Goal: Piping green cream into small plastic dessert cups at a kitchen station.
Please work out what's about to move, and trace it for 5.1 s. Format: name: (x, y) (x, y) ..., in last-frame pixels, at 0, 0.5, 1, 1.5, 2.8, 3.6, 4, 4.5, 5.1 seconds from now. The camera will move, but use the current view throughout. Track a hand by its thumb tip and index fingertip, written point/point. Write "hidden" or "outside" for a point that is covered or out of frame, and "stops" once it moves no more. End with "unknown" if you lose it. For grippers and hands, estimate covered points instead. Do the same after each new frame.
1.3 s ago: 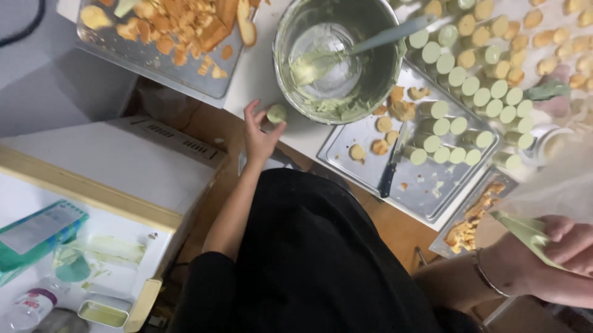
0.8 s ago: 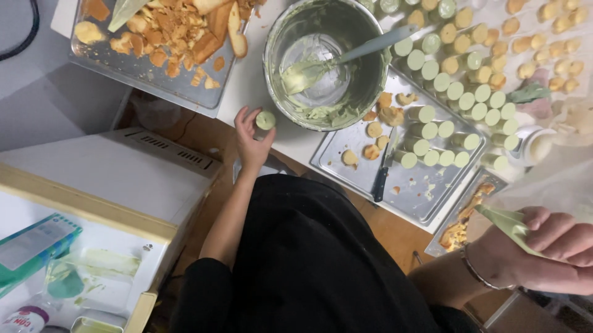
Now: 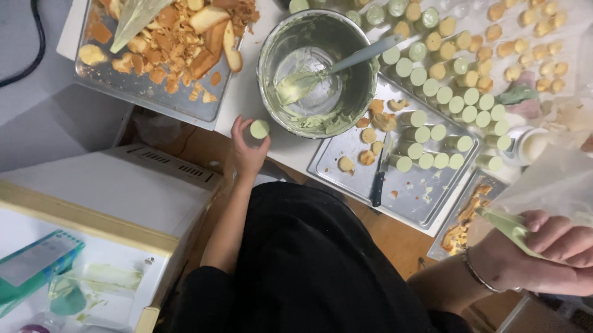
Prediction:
small plastic cup of green cream: (258, 131) (260, 129) (238, 96) outside outside outside stops
piping bag of green cream: (530, 228) (530, 230) (541, 247) (541, 257) (502, 264) (503, 268) (509, 260) (521, 257) (518, 267)
left hand: (268, 136)/(239, 115) (270, 134)/(242, 112) (252, 104)/(207, 80) outside outside outside outside (438, 5)/(445, 3) (423, 58)/(419, 63)
right hand: outside/(570, 259) outside/(569, 260) outside/(571, 273) (592, 318)/(550, 282) (540, 301)/(509, 288) (550, 326)/(516, 293) (561, 313)/(531, 288) (576, 298)/(541, 282) (571, 307)/(537, 290)

